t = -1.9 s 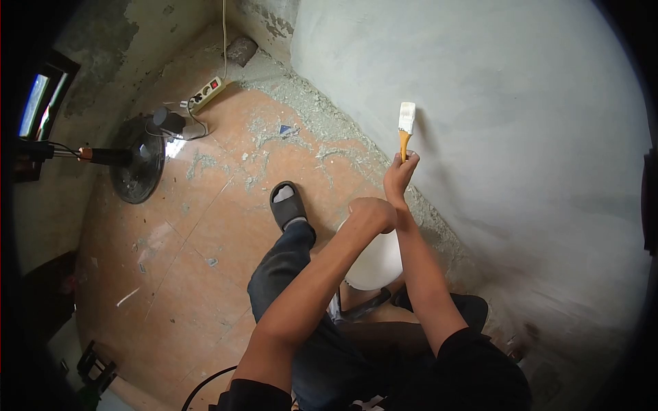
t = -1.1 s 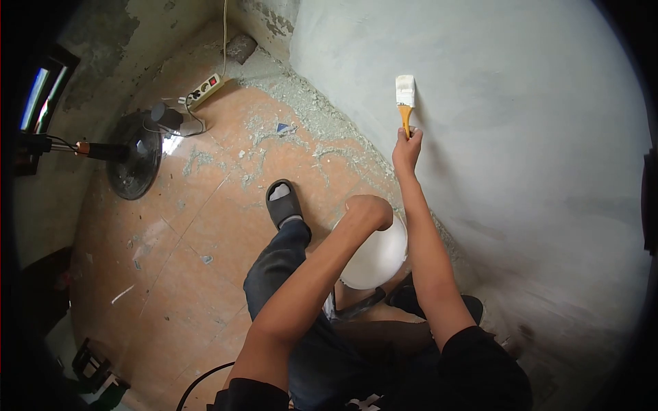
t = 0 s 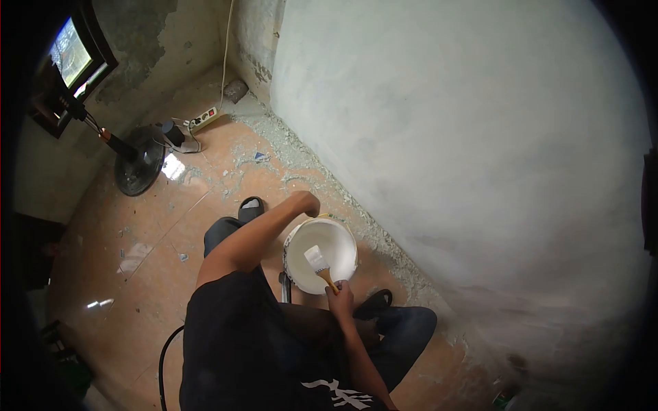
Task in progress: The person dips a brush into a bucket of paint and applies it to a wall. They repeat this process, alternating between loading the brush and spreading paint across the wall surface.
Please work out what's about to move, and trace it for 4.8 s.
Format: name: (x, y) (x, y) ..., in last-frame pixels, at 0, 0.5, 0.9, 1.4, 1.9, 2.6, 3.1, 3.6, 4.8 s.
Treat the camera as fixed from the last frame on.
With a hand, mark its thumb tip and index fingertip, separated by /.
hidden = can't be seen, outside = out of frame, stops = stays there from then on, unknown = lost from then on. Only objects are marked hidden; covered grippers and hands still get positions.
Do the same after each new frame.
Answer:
paintbrush with yellow handle: (323, 270) (333, 268) (332, 267) (335, 268) (351, 269) (338, 271) (333, 282) (293, 244) (210, 173)
white paint bucket: (320, 256) (336, 273) (333, 279) (328, 279) (322, 257) (325, 252) (320, 238) (253, 190) (198, 135)
left hand: (307, 213)/(306, 215) (317, 248)/(315, 233) (344, 132)/(341, 123) (378, 68)/(369, 67) (292, 241)/(284, 243) (349, 221)/(340, 217) (340, 243)/(323, 250) (277, 205)/(266, 220) (194, 148)/(187, 155)
right hand: (328, 286)/(337, 286) (331, 285)/(340, 285) (333, 282)/(339, 279) (336, 283)/(340, 280) (345, 284)/(346, 287) (337, 286)/(340, 289) (339, 295)/(346, 294) (299, 254)/(310, 252) (207, 180)/(218, 185)

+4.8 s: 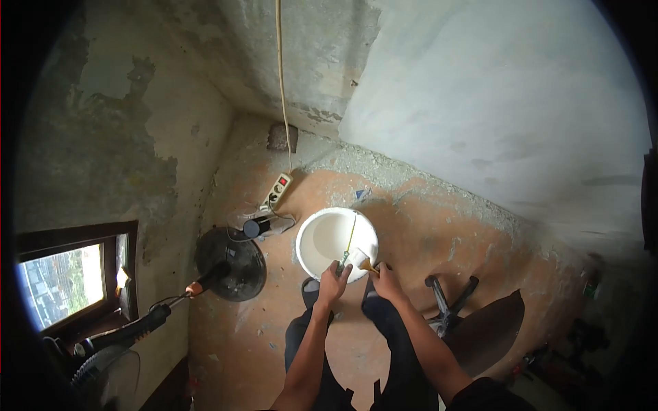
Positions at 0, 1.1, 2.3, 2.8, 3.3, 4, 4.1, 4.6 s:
paintbrush with yellow handle: (364, 263) (355, 238) (346, 231) (361, 232) (353, 234) (367, 241) (365, 236) (377, 230)
white paint bucket: (336, 246) (333, 235) (339, 226) (338, 228) (334, 235) (338, 227) stops
left hand: (351, 265)/(342, 271) (321, 205)/(302, 184) (343, 194)/(335, 180) (326, 196)/(316, 182) (301, 215)/(288, 203) (321, 203)/(311, 193) (321, 202)/(311, 194) (313, 202)/(304, 190)
right hand: (370, 273)/(378, 269) (361, 240)/(365, 235) (355, 230)/(361, 229) (372, 228)/(378, 230) (365, 233)/(371, 231) (386, 242)/(387, 239) (385, 238)/(387, 235) (390, 220)/(399, 228)

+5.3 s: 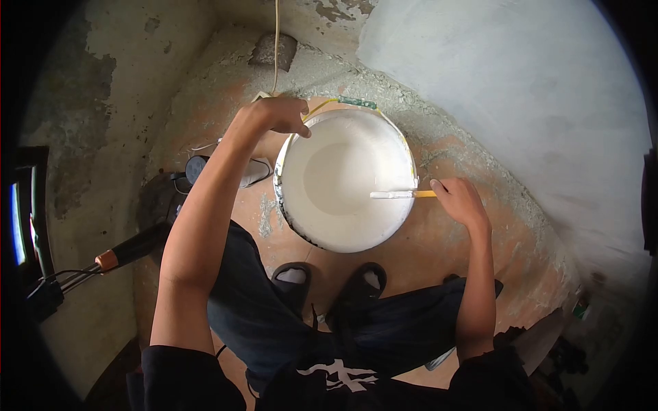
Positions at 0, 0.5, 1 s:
right hand: (438, 181)/(448, 196) (435, 180)/(442, 195) (427, 186)/(431, 196)

